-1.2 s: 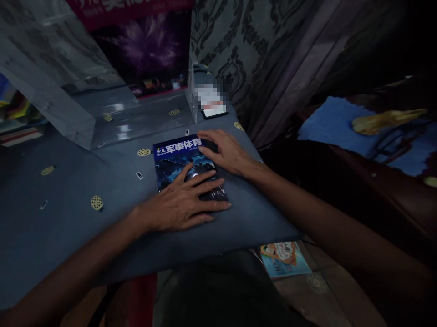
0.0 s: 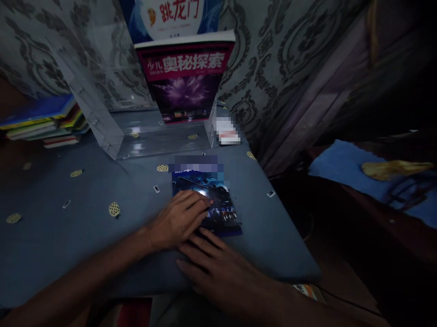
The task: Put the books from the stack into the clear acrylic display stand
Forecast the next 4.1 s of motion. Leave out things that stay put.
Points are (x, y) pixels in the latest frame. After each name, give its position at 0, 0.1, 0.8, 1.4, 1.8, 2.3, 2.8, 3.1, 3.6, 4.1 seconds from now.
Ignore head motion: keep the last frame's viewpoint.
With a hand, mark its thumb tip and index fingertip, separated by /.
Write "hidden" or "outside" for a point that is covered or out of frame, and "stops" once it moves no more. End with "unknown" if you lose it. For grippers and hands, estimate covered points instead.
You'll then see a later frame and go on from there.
left hand: (205, 213)/(213, 210) (200, 204)/(209, 202) (179, 178)/(184, 170) (204, 171)/(214, 165) (211, 169)/(219, 162) (212, 170)/(218, 162) (214, 171)/(218, 162) (217, 174)/(221, 163) stops
right hand: (188, 282)/(172, 263) (186, 284)/(170, 260) (205, 221)/(196, 204) (217, 175)/(211, 165) (220, 170)/(211, 163) (220, 168)/(209, 161) (222, 176)/(213, 165) (221, 183)/(213, 170) (221, 184)/(213, 171) (225, 190)/(215, 177)

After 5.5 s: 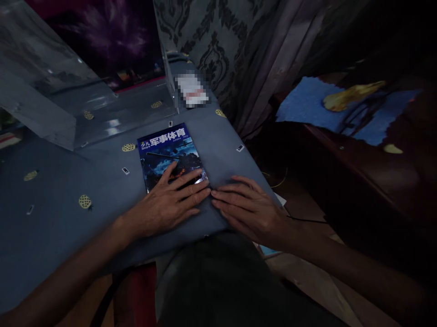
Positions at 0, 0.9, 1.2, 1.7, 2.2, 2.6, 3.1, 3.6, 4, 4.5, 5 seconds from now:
dark blue military and sports book: (173, 166) (172, 166) (175, 167) (171, 169) (172, 168) (164, 170) (167, 168) (154, 147) (152, 140) (155, 140) (149, 123)
left hand: (197, 208)/(215, 192) (200, 177)/(202, 159) (158, 159)/(149, 140) (135, 152)/(130, 140) (136, 153)/(145, 152) (126, 150)/(139, 147) (147, 172)/(140, 134) (135, 154)/(124, 122) (134, 144)/(123, 119) (138, 144)/(131, 127) (133, 125)/(123, 110)
right hand: (222, 208)/(208, 205) (221, 204)/(209, 204) (201, 174)/(191, 161) (192, 174)/(181, 157) (194, 155)/(191, 133) (177, 155)/(181, 154) (181, 151)/(180, 148) (172, 133)/(169, 128) (172, 124)/(167, 119) (172, 134)/(169, 113) (164, 115)/(162, 96)

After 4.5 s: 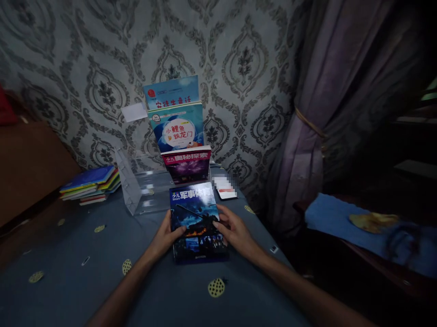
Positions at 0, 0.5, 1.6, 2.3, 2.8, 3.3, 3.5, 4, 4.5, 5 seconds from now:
dark blue military and sports book: (197, 223) (195, 209) (191, 182) (187, 166) (186, 152) (186, 145) (185, 144) (188, 153) (187, 161) (188, 162)
left hand: (186, 225)/(182, 208) (186, 209)/(180, 196) (184, 187)/(178, 175) (181, 172)/(174, 158) (178, 159)/(170, 145) (179, 154)/(169, 141) (179, 153)/(168, 142) (179, 162)/(167, 151) (177, 165)/(167, 158) (176, 167)/(169, 164)
right hand: (211, 222)/(209, 205) (207, 207)/(206, 194) (204, 184)/(202, 171) (201, 167)/(199, 156) (202, 156)/(200, 148) (202, 150)/(201, 143) (200, 148)/(201, 142) (204, 157)/(203, 153) (205, 164)/(205, 157) (208, 160)/(201, 154)

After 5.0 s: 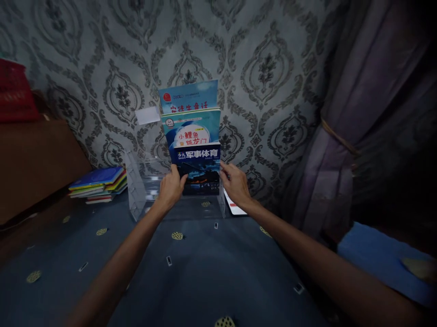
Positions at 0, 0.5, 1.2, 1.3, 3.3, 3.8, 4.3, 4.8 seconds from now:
left hand: (185, 175)/(178, 171) (184, 175)/(178, 171) (182, 177)/(179, 173) (182, 177)/(179, 173) (181, 159)/(175, 144) unknown
right hand: (221, 171)/(214, 162) (221, 172)/(213, 163) (221, 171)/(213, 162) (221, 171)/(213, 162) (217, 143)/(213, 134) (213, 132)/(209, 129) (215, 126)/(211, 124) (225, 158)/(218, 155)

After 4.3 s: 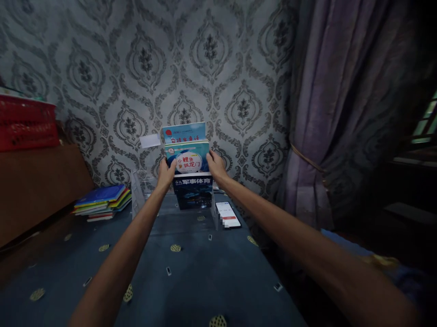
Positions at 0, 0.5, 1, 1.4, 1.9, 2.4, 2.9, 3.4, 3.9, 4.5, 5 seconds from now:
thin blue book with a circle of text: (101, 193) (101, 193) (101, 193) (101, 193) (101, 194) (100, 195) (94, 198) (89, 215) (95, 234) (103, 240) (103, 244)
left hand: (175, 159)/(171, 156) (173, 186)/(172, 183) (166, 222)/(168, 211) (114, 212)/(113, 205) (117, 201)/(114, 192) (107, 202)/(111, 199) (100, 209)/(105, 205) (93, 230)/(103, 219) (97, 248)/(105, 243) (93, 230)/(85, 235) (99, 233)/(88, 234)
right hand: (206, 153)/(203, 151) (214, 178)/(209, 175) (212, 217)/(208, 209) (196, 247)/(192, 240) (196, 248)/(193, 244) (196, 247)/(192, 247) (196, 248)/(191, 248) stops

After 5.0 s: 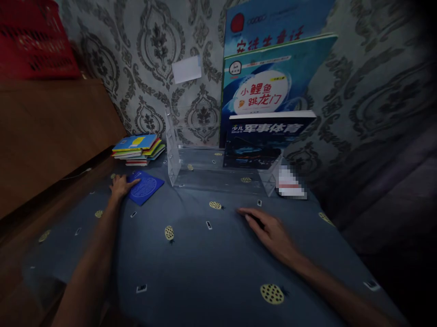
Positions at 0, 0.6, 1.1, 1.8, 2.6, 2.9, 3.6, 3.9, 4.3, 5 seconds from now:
thin blue book with a circle of text: (143, 187) (145, 200) (151, 220) (188, 254) (258, 284) (294, 294) (321, 291) (318, 318) (319, 301) (310, 294)
left hand: (138, 178)/(129, 177) (141, 188)/(140, 181) (148, 201)/(150, 190) (181, 223)/(189, 206) (243, 245)/(248, 226) (274, 252)/(279, 244) (268, 240)/(275, 230) (275, 253)/(272, 237) (264, 243)/(270, 229) (259, 246)/(259, 227)
right hand: (246, 216)/(235, 212) (245, 217)/(234, 212) (247, 222)/(234, 216) (245, 224)/(234, 219) (251, 222)/(238, 217) (256, 221)/(240, 213) (265, 225)/(249, 216) (273, 229)/(257, 218) (270, 237)/(254, 224) (264, 244)/(250, 221)

